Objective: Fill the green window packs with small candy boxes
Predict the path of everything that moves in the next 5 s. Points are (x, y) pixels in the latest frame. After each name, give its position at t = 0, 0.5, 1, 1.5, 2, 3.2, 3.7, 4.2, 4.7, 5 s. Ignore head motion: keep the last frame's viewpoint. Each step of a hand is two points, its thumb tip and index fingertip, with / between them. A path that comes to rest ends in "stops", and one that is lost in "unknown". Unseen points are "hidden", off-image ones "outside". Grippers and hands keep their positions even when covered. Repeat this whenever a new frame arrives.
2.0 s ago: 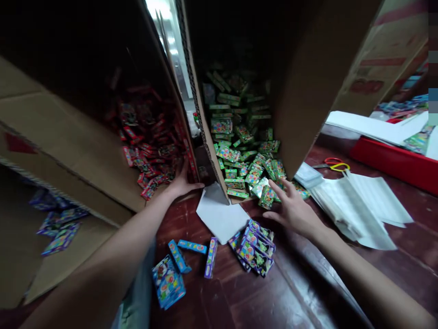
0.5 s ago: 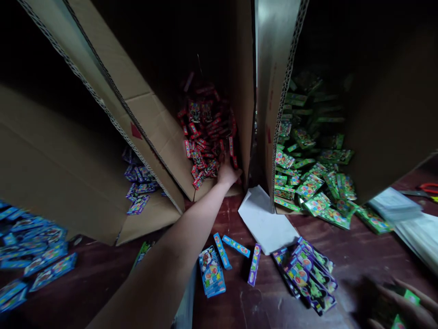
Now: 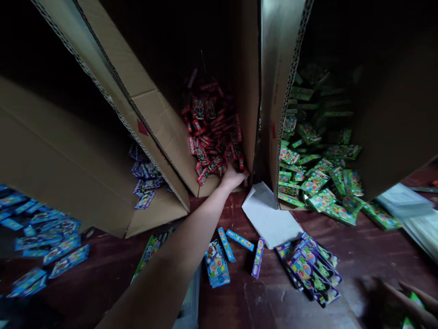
green candy box: hidden (420, 327) outside outside outside outside outside outside outside outside
red candy box: hidden (231, 170) outside outside outside outside outside outside outside hidden
red candy box: hidden hidden (398, 313) (418, 288) stops
red candy box: hidden hidden (372, 291) (379, 255) stops
left hand: (247, 172)/(236, 158) (239, 173)/(233, 163) outside outside unknown

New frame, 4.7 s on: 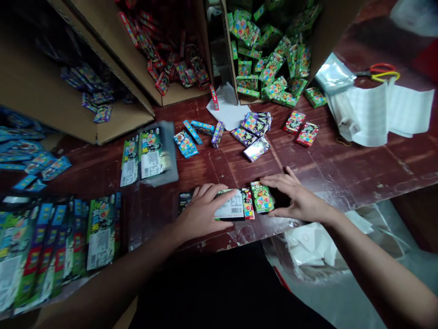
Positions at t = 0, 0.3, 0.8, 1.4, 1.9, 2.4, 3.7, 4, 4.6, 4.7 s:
green window pack: (214, 206) (213, 201) (219, 200) (202, 227) (203, 228) (205, 227) (208, 225) (204, 230) stops
green candy box: (261, 197) (248, 198) hidden hidden hidden hidden hidden hidden hidden hidden
white sticker sheet: (347, 115) (347, 115) (347, 115) (347, 115) (347, 115) (347, 115) hidden (250, 158) (242, 213) (242, 207)
left hand: (232, 224)/(237, 192) (232, 219)/(232, 186) (231, 201)/(211, 168) (181, 200)/(186, 197) (189, 200)/(191, 200) (193, 200)/(194, 200) (205, 186)/(211, 184) (239, 207)/(209, 147) (241, 208)/(240, 197) (238, 202)/(241, 186)
right hand: (268, 218)/(258, 185) (253, 218)/(246, 185) (238, 195)/(238, 172) (210, 203)/(211, 194) (205, 200)/(207, 201) (215, 192)/(212, 189) unknown

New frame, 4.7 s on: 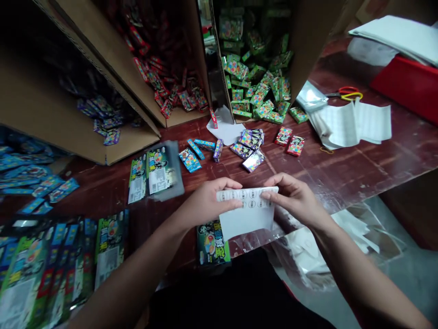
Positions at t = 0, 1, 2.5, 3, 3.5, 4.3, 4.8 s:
green window pack: (212, 239) (212, 239) (212, 239) (212, 239) (211, 228) (208, 247) (165, 208)
white sticker sheet: (246, 211) (262, 207) (269, 197) (269, 198) (265, 204) stops
left hand: (244, 206)/(244, 192) (245, 178)/(241, 190) (269, 199)/(275, 195) (268, 201)/(275, 197) (209, 200)/(209, 191) (205, 222)/(206, 211) (134, 230)/(123, 211)
right hand: (262, 194)/(264, 187) (277, 185)/(277, 188) (288, 176)/(287, 174) (283, 179)/(278, 166) (272, 196)/(270, 172) (211, 216)/(195, 194) (209, 209)/(223, 177)

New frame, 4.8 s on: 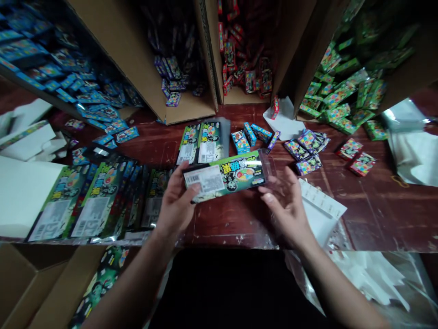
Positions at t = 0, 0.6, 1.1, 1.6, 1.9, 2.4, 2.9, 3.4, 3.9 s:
green window pack: (224, 177) (239, 227) (235, 227) (239, 231) (242, 231) (243, 231) (237, 233) (155, 196) (150, 200)
green window pack: (188, 144) (188, 144) (188, 144) (188, 144) (188, 144) (188, 144) (188, 144) (186, 149) (207, 188)
left hand: (197, 186)/(187, 167) (238, 225)/(232, 189) (229, 203)/(229, 202) (236, 202)/(237, 202) (241, 197)/(242, 200) (245, 207)/(246, 202) (237, 209)/(240, 202) (166, 212)/(171, 196) (189, 168)/(204, 173)
right hand: (270, 194)/(290, 168) (256, 203)/(267, 173) (246, 206)/(255, 175) (250, 204)/(261, 178) (253, 197)/(266, 172) (258, 216)/(258, 207) (249, 210)/(244, 206) (173, 172)/(167, 155) (230, 211)/(216, 209)

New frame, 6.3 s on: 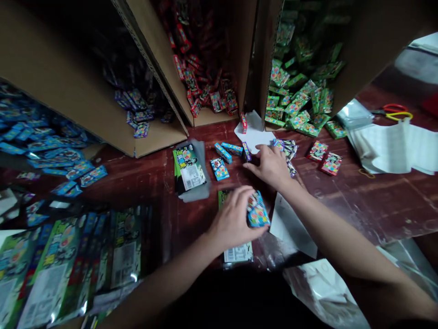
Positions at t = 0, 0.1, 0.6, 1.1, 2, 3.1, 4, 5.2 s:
green window pack: (235, 230) (233, 225) (197, 243) (197, 246) (195, 277) (205, 248) (214, 224) (216, 222)
red candy box: (331, 164) (331, 164) (331, 164) (331, 164) (331, 164) (331, 164) (331, 164) (311, 171)
blue candy box: (257, 212) (257, 220) (225, 225) (231, 229) (220, 229) hidden hidden hidden
purple candy box: (246, 152) (248, 151) (233, 216) (240, 206) (235, 232) (240, 232) hidden hidden
left hand: (262, 223)/(252, 190) (265, 237)/(258, 203) (232, 243)/(222, 203) (243, 244)/(226, 204) (203, 300)/(202, 251) (224, 262)/(218, 224) (223, 234)/(223, 203) (266, 161)/(266, 143)
right hand: (247, 162)/(257, 149) (249, 158)/(253, 151) (247, 238)/(232, 198) (239, 210)/(254, 203) (239, 256)/(218, 216) (251, 248)/(230, 223) (250, 241)/(250, 184) (311, 178)/(314, 152)

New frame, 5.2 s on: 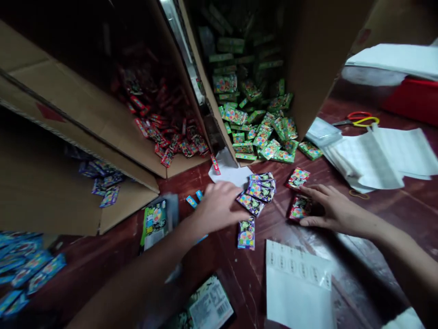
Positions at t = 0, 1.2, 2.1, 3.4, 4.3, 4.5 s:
green window pack: (195, 313) (195, 313) (195, 313) outside outside outside
red candy box: (300, 207) (308, 211) outside outside hidden hidden
green candy box: hidden (335, 228) outside outside (247, 327) (243, 318)
left hand: (243, 215)/(240, 191) (310, 226)/(309, 198) outside/(265, 306) outside outside/(214, 307) outside/(215, 301)
right hand: (302, 219)/(295, 186) (335, 259)/(325, 210) outside/(277, 292) outside outside/(239, 301) outside/(234, 296)

